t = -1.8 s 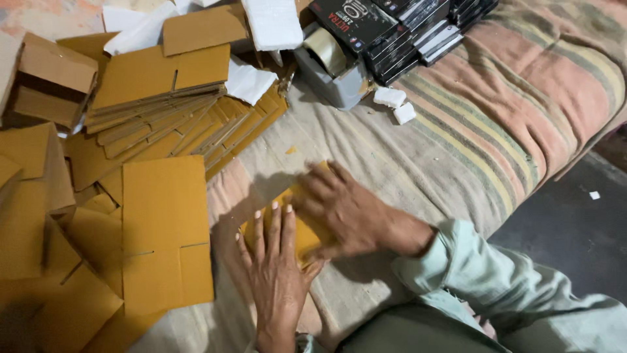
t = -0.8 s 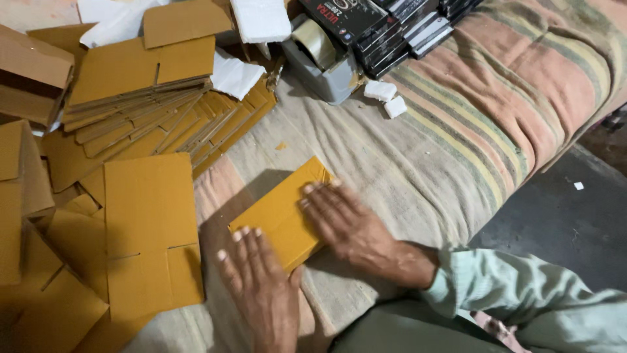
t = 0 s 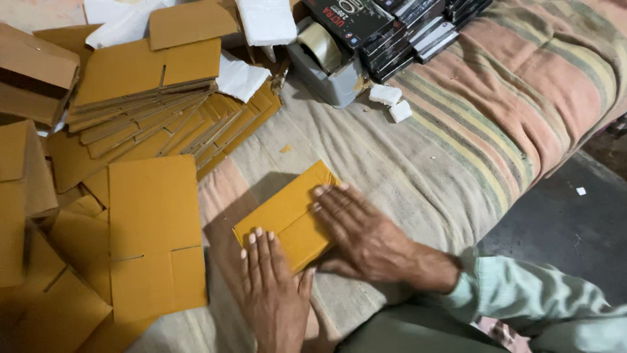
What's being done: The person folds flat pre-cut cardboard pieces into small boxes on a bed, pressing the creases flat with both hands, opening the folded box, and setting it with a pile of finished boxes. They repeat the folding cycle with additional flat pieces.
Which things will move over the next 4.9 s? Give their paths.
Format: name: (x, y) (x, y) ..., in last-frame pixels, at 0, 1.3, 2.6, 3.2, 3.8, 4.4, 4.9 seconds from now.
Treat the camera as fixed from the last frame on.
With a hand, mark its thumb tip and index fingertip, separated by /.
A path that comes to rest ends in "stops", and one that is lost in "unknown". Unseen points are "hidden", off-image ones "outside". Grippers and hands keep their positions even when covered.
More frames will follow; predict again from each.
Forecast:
small yellow cardboard box: (291, 217) (290, 232) (289, 224) (290, 220) (296, 217) (292, 222) (291, 220)
left hand: (312, 265)/(269, 232) (277, 200)/(265, 209) (301, 250)/(265, 215) (307, 272)/(269, 247) (293, 255)/(271, 230) (274, 244)/(245, 222) (273, 225)/(254, 206)
right hand: (325, 264)/(318, 205) (284, 182)/(304, 182) (322, 228)/(314, 190) (323, 254)/(316, 213) (306, 272)/(291, 217) (312, 229)/(312, 173) (292, 218)/(289, 178)

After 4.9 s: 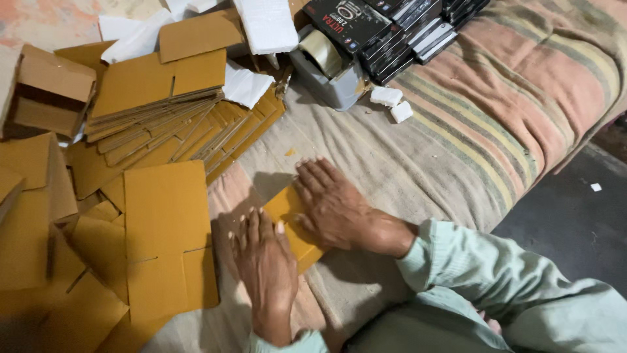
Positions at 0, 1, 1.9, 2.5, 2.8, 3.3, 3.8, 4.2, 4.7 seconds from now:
small yellow cardboard box: (298, 222) (301, 232) (316, 240) (316, 244) (326, 232) (318, 246) (322, 240) (323, 238) (321, 233)
left hand: (279, 227)/(261, 209) (264, 248)/(260, 239) (291, 265)/(265, 245) (272, 283)/(261, 241) (229, 309)/(229, 248) (266, 286)/(263, 241) (294, 224)/(282, 215) (330, 251)/(292, 219) (337, 280)/(282, 226)
right hand: (298, 219)/(294, 181) (324, 203)/(342, 177) (355, 230)/(346, 195) (327, 246)/(329, 194) (260, 297)/(248, 249) (330, 210)/(339, 176) (298, 229)/(301, 218) (333, 244)/(327, 192) (335, 279)/(301, 213)

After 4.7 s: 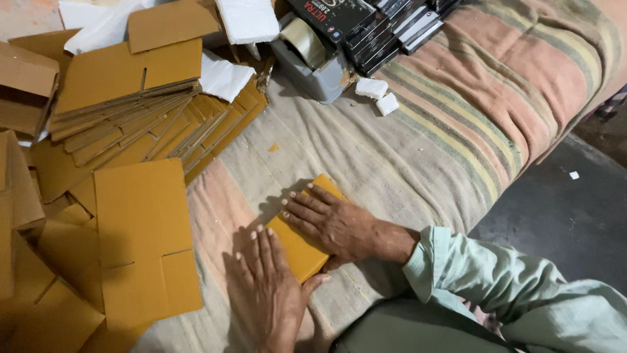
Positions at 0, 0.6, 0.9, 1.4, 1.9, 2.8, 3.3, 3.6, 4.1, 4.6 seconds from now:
left hand: (325, 277)/(267, 225) (310, 279)/(261, 234) (323, 268)/(279, 219) (317, 268)/(274, 221) (309, 273)/(267, 229) (265, 212)/(261, 219) (276, 207)/(269, 205) (268, 213)/(263, 215) (319, 278)/(281, 231) (318, 267)/(276, 229)
right hand: (323, 277)/(286, 211) (339, 256)/(305, 190) (327, 265)/(293, 205) (323, 265)/(290, 208) (315, 274)/(282, 218) (290, 199)/(299, 193) (281, 212)/(291, 203) (291, 198)/(305, 189) (316, 276)/(291, 218) (320, 268)/(299, 210)

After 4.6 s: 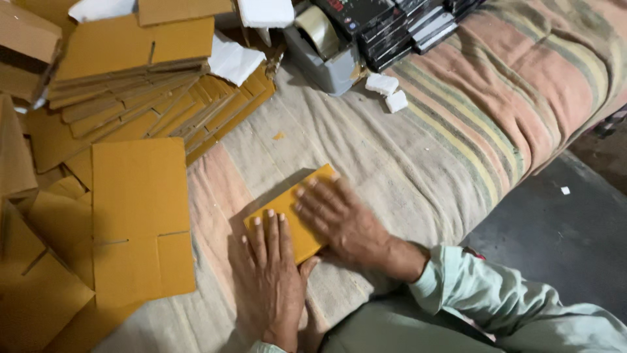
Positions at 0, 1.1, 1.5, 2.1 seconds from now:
left hand: (314, 259)/(276, 217) (321, 211)/(287, 186) (259, 220)/(241, 203) (284, 241)/(246, 226)
right hand: (317, 259)/(300, 200) (300, 209)/(296, 171) (265, 228)/(263, 194) (324, 208)/(334, 172)

